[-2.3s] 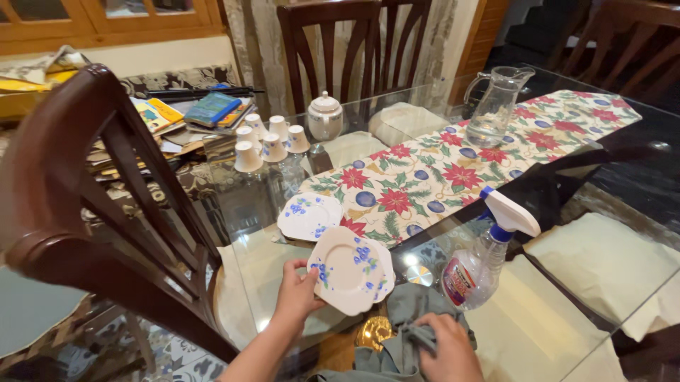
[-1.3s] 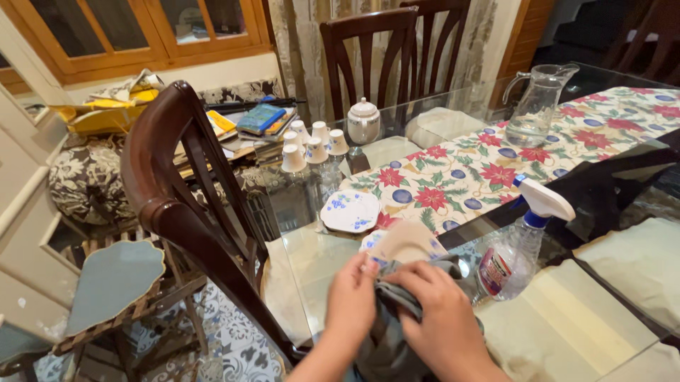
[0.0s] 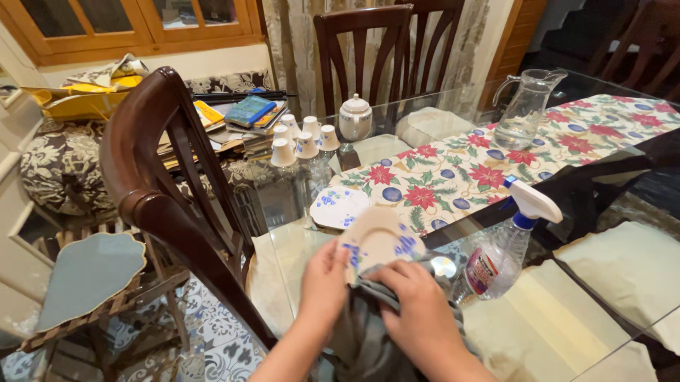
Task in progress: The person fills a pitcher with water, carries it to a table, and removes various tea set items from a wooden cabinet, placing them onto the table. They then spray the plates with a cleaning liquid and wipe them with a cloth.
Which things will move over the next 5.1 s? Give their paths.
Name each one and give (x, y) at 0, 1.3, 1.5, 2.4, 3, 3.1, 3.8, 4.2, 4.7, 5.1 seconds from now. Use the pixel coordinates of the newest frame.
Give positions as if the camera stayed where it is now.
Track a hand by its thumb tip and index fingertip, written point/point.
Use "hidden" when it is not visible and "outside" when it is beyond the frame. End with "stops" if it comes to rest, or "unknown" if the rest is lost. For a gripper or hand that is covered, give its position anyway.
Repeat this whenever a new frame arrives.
white saucer with blue flowers: (379, 242) (338, 198) (340, 197) (336, 205) (336, 205) (336, 205) (336, 205) (336, 205) hidden hidden
white saucer with blue flowers: (393, 229) (393, 229) (393, 229) (385, 247) (381, 266) (381, 266) (390, 279) (327, 199) (335, 201) (336, 200)
grey cloth: (372, 334) (417, 299) (418, 296) (430, 307) (406, 303) (404, 312) (421, 324) (428, 311) (429, 302) (430, 297)
left hand: (347, 249)/(355, 240) (314, 198)/(317, 196) (317, 197)/(316, 200) (359, 252)/(347, 254) (372, 280)/(361, 272) (365, 281)/(355, 274) (360, 275)/(351, 273) (309, 202)/(303, 204) (321, 200)/(316, 201) (323, 193)/(316, 195)
right hand: (389, 297)/(379, 275) (467, 317)/(456, 293) (467, 314)/(457, 291) (477, 329)/(463, 290) (423, 275)/(423, 246) (421, 294)/(415, 264) (448, 321)/(439, 292) (438, 318)/(438, 299) (443, 310)/(434, 289) (439, 309)/(433, 282)

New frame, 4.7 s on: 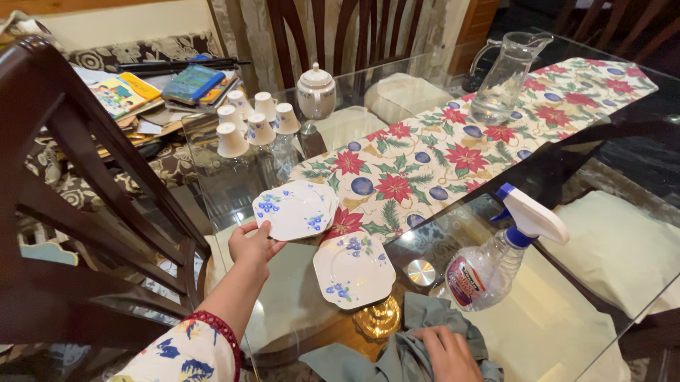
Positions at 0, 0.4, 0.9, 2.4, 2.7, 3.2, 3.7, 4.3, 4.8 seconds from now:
white saucer with blue flowers: (354, 270) (354, 270) (354, 270) outside outside outside (366, 347) (370, 343) (344, 339)
grey cloth: (409, 348) (410, 346) (410, 353) outside outside outside outside outside outside
left hand: (268, 223)/(261, 224) (268, 215)/(260, 217) (290, 242)/(267, 250) outside outside outside/(341, 370) outside/(341, 347) outside/(332, 343) outside/(334, 337)
right hand: (427, 358)/(415, 330) (422, 360)/(414, 326) (428, 370)/(417, 331) outside/(469, 381) outside outside outside outside (394, 368)/(398, 333)

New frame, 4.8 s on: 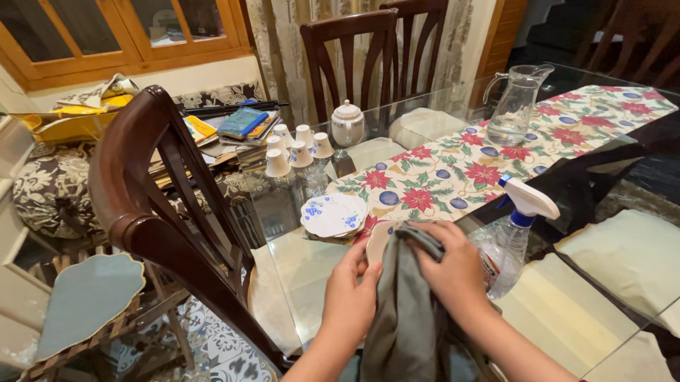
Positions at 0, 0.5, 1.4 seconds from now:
white saucer with blue flowers: (381, 246) (390, 255) (368, 264)
grey cloth: (407, 313) (426, 303) (425, 303)
left hand: (380, 264)/(375, 240) (373, 253)/(372, 233) (339, 254)/(334, 238)
right hand: (412, 245)/(415, 227) (414, 308)/(399, 283) (420, 328)/(400, 307)

